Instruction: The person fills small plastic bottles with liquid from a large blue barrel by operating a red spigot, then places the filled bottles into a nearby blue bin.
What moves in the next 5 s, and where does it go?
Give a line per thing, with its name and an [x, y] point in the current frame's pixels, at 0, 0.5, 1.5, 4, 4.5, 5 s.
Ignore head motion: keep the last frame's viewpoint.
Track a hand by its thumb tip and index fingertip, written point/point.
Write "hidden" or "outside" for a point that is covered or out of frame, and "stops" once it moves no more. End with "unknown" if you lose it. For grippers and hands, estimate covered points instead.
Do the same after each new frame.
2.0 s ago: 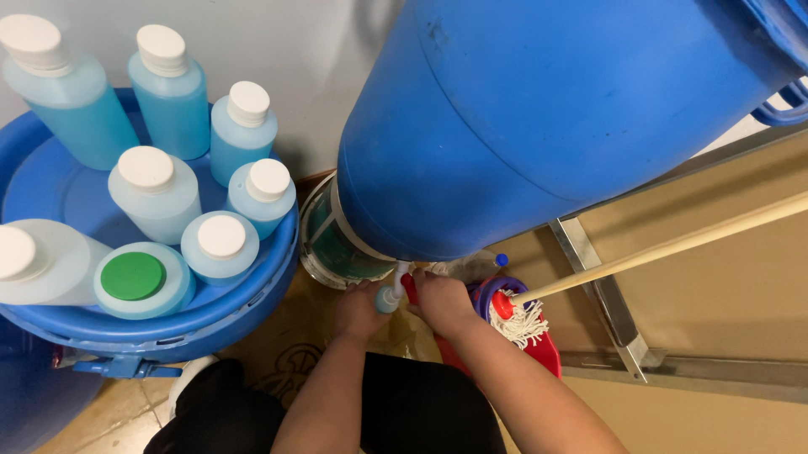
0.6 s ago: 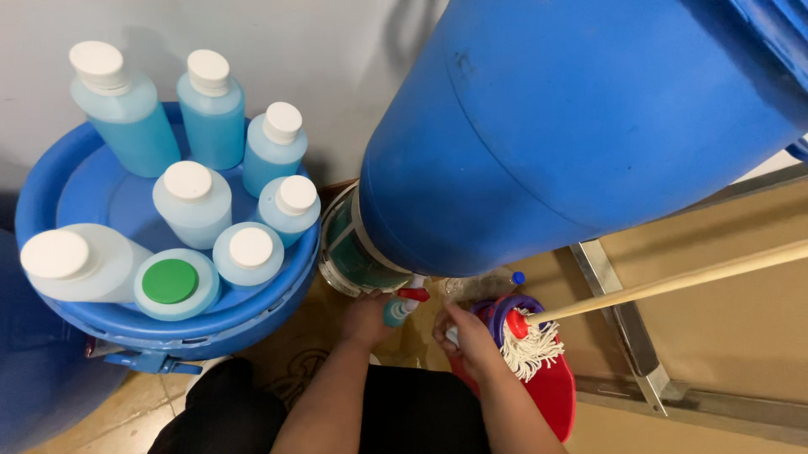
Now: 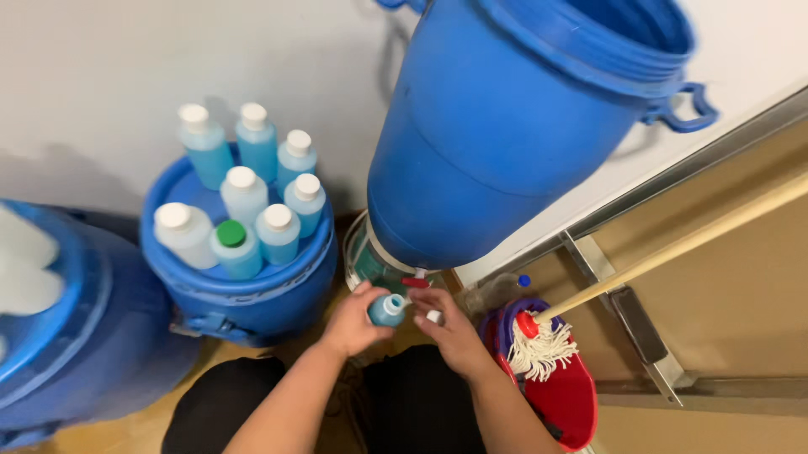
small translucent plastic bottle: [385, 311] outside outside [172, 204] stops
small translucent plastic bottle: [246, 199] [246, 199] [246, 199] [243, 202] [294, 350] [383, 397]
white bottle cap: [434, 317] outside outside [142, 166] stops
white bottle cap: [241, 179] [241, 179] [241, 179] hidden [228, 369] [357, 382]
left hand: [392, 335]/[391, 298] outside outside [250, 204]/[241, 177] [203, 292]/[176, 264] [383, 374]/[345, 383]
right hand: [415, 320]/[415, 298] outside outside unknown

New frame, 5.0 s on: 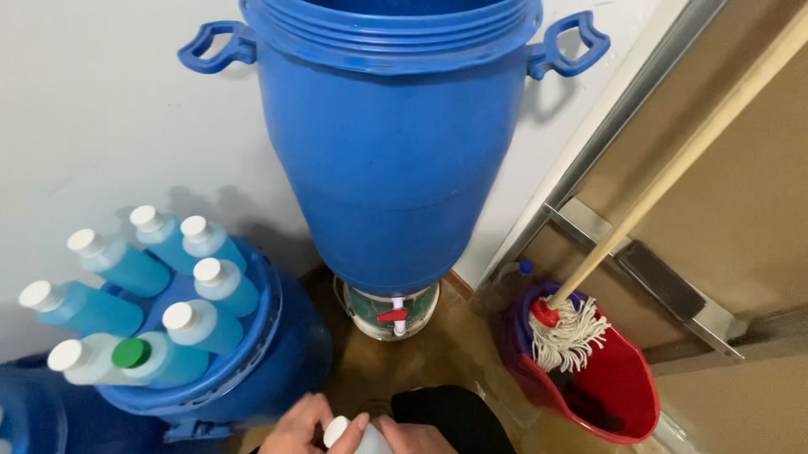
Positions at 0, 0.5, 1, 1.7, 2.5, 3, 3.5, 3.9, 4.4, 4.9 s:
small translucent plastic bottle: [366, 441] [424, 374] [429, 354] [404, 340] [401, 338] [400, 339] [411, 341] [406, 339] [399, 336] [399, 334]
red spigot handle: [391, 315] [391, 315] [391, 315] [397, 315] [399, 321] [400, 321] [408, 322] [410, 324] stops
white bottle cap: [337, 433] [405, 352] hidden hidden hidden hidden hidden hidden hidden hidden
left hand: [365, 415]/[325, 437] [403, 380]/[409, 347] [389, 332]/[371, 325] [405, 322]/[379, 325] [394, 319]/[383, 336] [392, 326]/[384, 333] [413, 333]/[391, 344] [419, 328]/[403, 348] [390, 319]/[387, 335] [391, 321]/[383, 334]
right hand: [364, 453]/[371, 433] [396, 410]/[409, 356] [420, 379]/[428, 344] [398, 366]/[404, 337] [393, 362]/[407, 337] [391, 362]/[408, 334] [399, 362]/[414, 343] [397, 351]/[403, 336] [394, 362]/[405, 335] [393, 361]/[411, 335]

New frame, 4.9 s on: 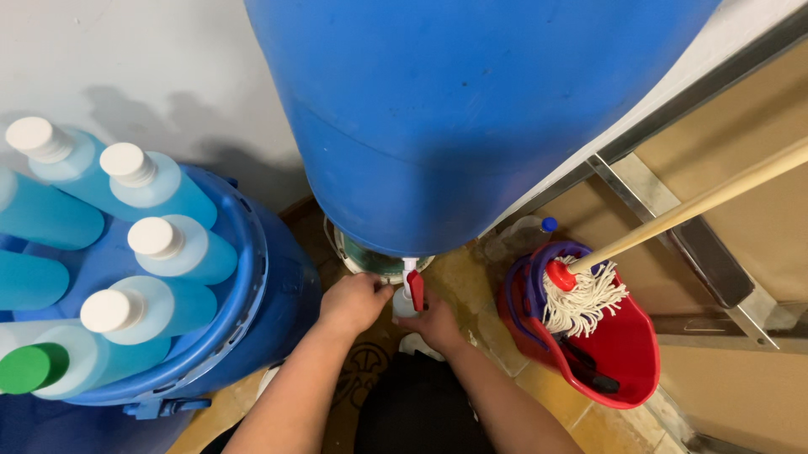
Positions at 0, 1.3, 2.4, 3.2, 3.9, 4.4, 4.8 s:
left hand: [393, 287]/[382, 298] [379, 285]/[385, 285] [388, 295]/[391, 292] [388, 294]/[390, 289] [392, 293]/[388, 292] [392, 274]/[383, 294] [427, 306]/[397, 300]

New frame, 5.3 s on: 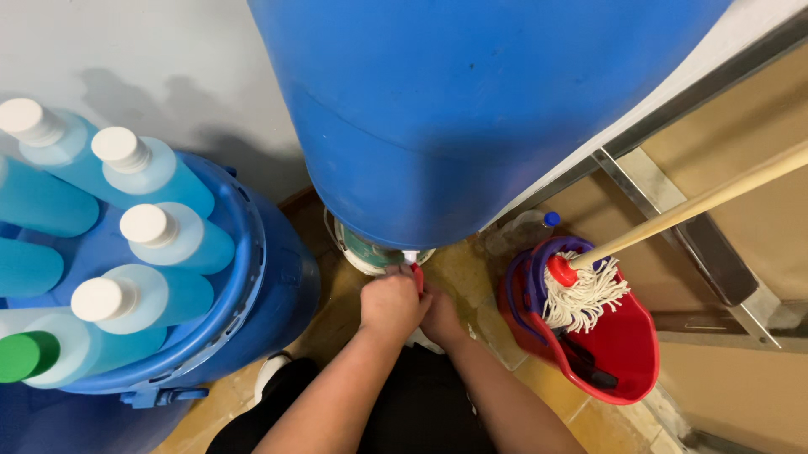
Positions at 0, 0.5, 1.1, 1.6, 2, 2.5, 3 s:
small translucent plastic bottle: hidden hidden [408, 293] [437, 307] [439, 437] outside outside
red spigot handle: [418, 277] [417, 279] [410, 280] [402, 280] stops
left hand: [429, 297]/[404, 283] [430, 299]/[403, 279] [404, 269]/[405, 272] [361, 322]/[373, 307] outside unknown
right hand: [403, 311]/[409, 293] [399, 305]/[407, 286] [388, 311]/[403, 280] [425, 333]/[442, 294] outside outside outside

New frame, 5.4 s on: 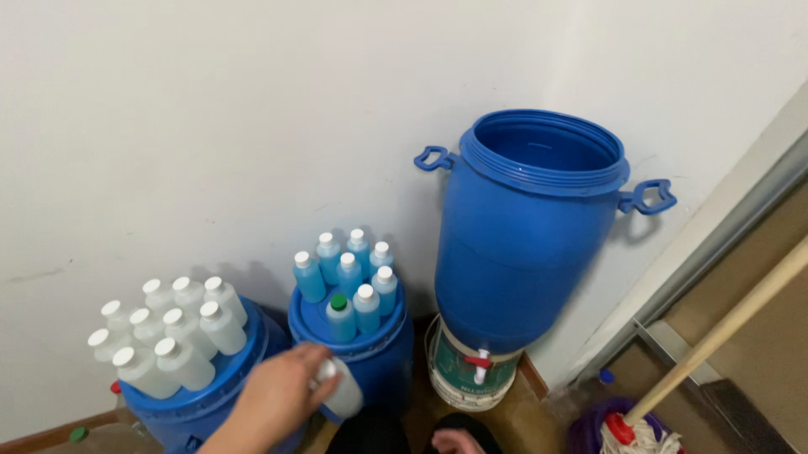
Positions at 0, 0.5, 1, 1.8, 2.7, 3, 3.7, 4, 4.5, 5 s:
small translucent plastic bottle: [338, 390] outside outside [478, 409] [476, 405] [477, 406] stops
red spigot handle: [478, 362] [478, 362] [478, 362] [481, 378] stops
white bottle cap: [324, 370] outside outside hidden hidden hidden hidden hidden hidden hidden
left hand: [340, 378]/[332, 364] outside outside [482, 387]/[460, 377] [452, 387]/[445, 395] [456, 388]/[452, 393] [456, 391]/[448, 395] stops

